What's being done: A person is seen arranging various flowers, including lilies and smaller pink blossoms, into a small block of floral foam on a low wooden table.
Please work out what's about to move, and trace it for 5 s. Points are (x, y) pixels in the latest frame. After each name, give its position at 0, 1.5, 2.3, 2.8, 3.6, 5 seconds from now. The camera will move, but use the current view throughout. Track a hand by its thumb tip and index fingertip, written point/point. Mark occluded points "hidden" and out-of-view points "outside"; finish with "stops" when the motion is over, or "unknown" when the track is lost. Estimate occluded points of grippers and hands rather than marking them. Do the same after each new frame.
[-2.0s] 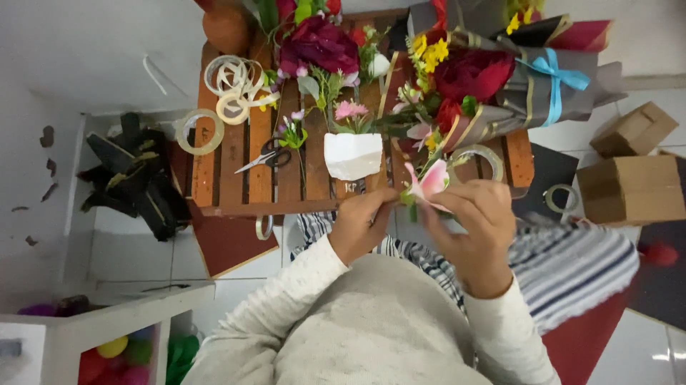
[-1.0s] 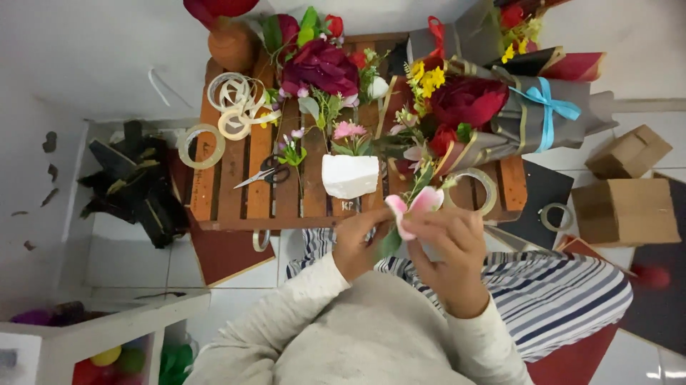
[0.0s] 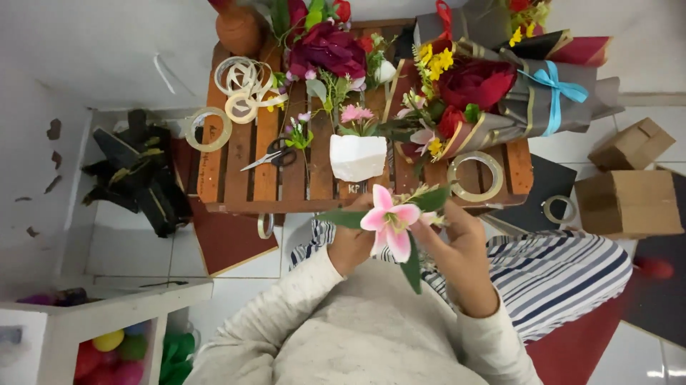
pink lily stem with green leaves: (390, 219) (395, 212) (412, 221) (381, 182) (441, 105) (505, 160)
white floral foam block: (358, 157) (358, 157) (358, 157) (358, 157) (358, 157) (381, 181)
left hand: (384, 211)/(390, 207) (394, 221)/(399, 209) (391, 227)/(412, 215) (398, 203)/(404, 200) (338, 143)/(329, 135) (372, 198)/(367, 169)
right hand: (407, 226)/(409, 212) (473, 202)/(492, 171) (488, 204)/(495, 202) (418, 224)/(410, 212) (404, 179)/(399, 186) (415, 175)/(409, 178)

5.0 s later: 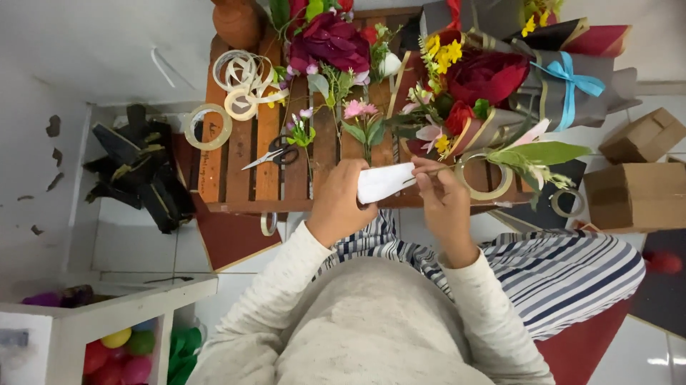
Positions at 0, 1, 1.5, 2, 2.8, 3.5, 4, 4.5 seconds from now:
pink lily stem with green leaves: (512, 156) (419, 158) (404, 147) (399, 141) (388, 147) (386, 139) (394, 143) (393, 139)
white floral foam block: (384, 182) (367, 183) (363, 182) (365, 185) (368, 189) (376, 184) stops
left hand: (374, 197)/(369, 167) (379, 196)/(373, 162) (377, 196)/(371, 157) (367, 170)/(376, 160) (366, 158)/(373, 167) (367, 168)/(369, 159) stops
right hand: (419, 173)/(412, 176) (386, 175)/(368, 166) (384, 185)/(374, 174) (387, 192)/(384, 186) (379, 190)/(374, 163) (374, 181)/(371, 163) (370, 178)/(383, 161) (383, 187)/(384, 170)

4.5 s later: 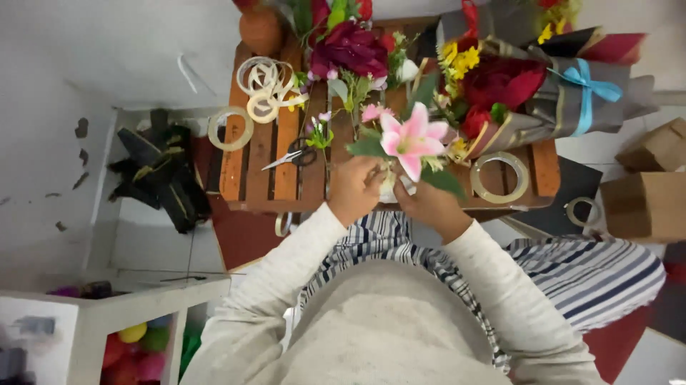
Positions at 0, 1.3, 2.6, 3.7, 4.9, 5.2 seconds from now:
pink lily stem with green leaves: (411, 143) (416, 156) (427, 148) (422, 186) (439, 171) (462, 171)
left hand: (384, 174)/(386, 170) (390, 174)/(395, 172) (385, 197)/(377, 159) (392, 197)/(387, 157) (393, 192)/(392, 159) (393, 193)/(396, 157)
right hand: (397, 191)/(399, 175) (403, 183)/(407, 160) (382, 176)/(394, 169) (455, 184)/(428, 164) (445, 174)/(421, 165) (416, 178)/(416, 169)

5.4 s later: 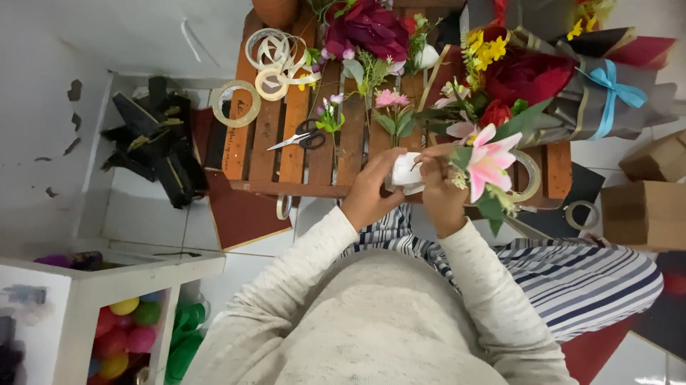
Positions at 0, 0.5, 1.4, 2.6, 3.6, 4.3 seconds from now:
pink lily stem with green leaves: (480, 163) (464, 131) (475, 154) (497, 153) (517, 175) (475, 216)
right hand: (423, 153)/(420, 171) (412, 159)/(409, 166) (441, 164)/(422, 174) (412, 167)/(415, 170) (428, 162)/(424, 166) (418, 165)/(413, 170)

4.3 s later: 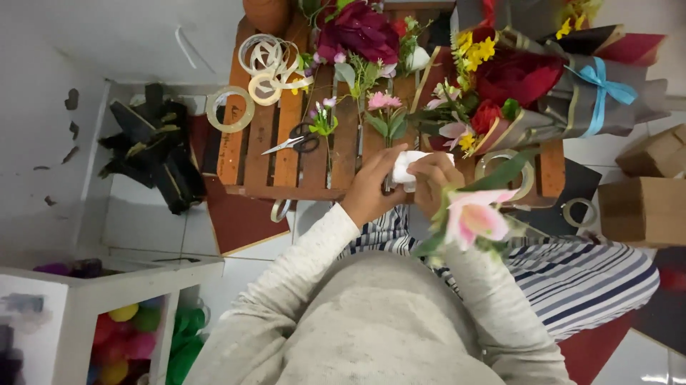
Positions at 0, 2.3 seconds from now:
pink lily stem with green leaves: (469, 214) (419, 175)
left hand: (400, 185)/(407, 144) (397, 177)/(409, 169)
right hand: (412, 164)/(407, 169) (410, 146)/(424, 156)

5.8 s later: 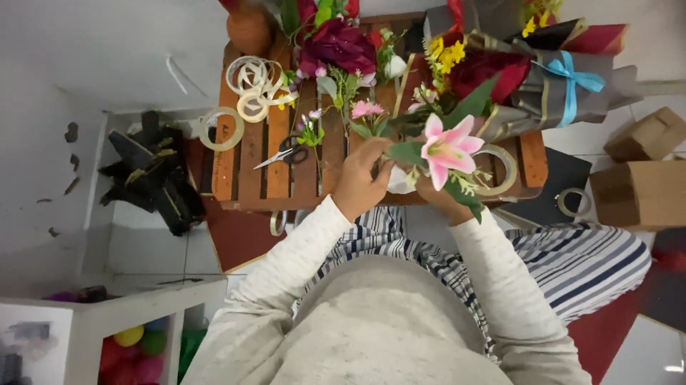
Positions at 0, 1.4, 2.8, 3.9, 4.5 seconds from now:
pink lily stem with green leaves: (444, 149) (448, 142) (422, 119) (414, 124) (436, 100)
left hand: (391, 156)/(396, 145) (393, 180)/(391, 149) (411, 188)/(406, 159) stops
right hand: (409, 142)/(414, 131) (395, 163)/(395, 153) (414, 175)/(426, 147) (416, 147)/(407, 156) (404, 162)/(412, 151)

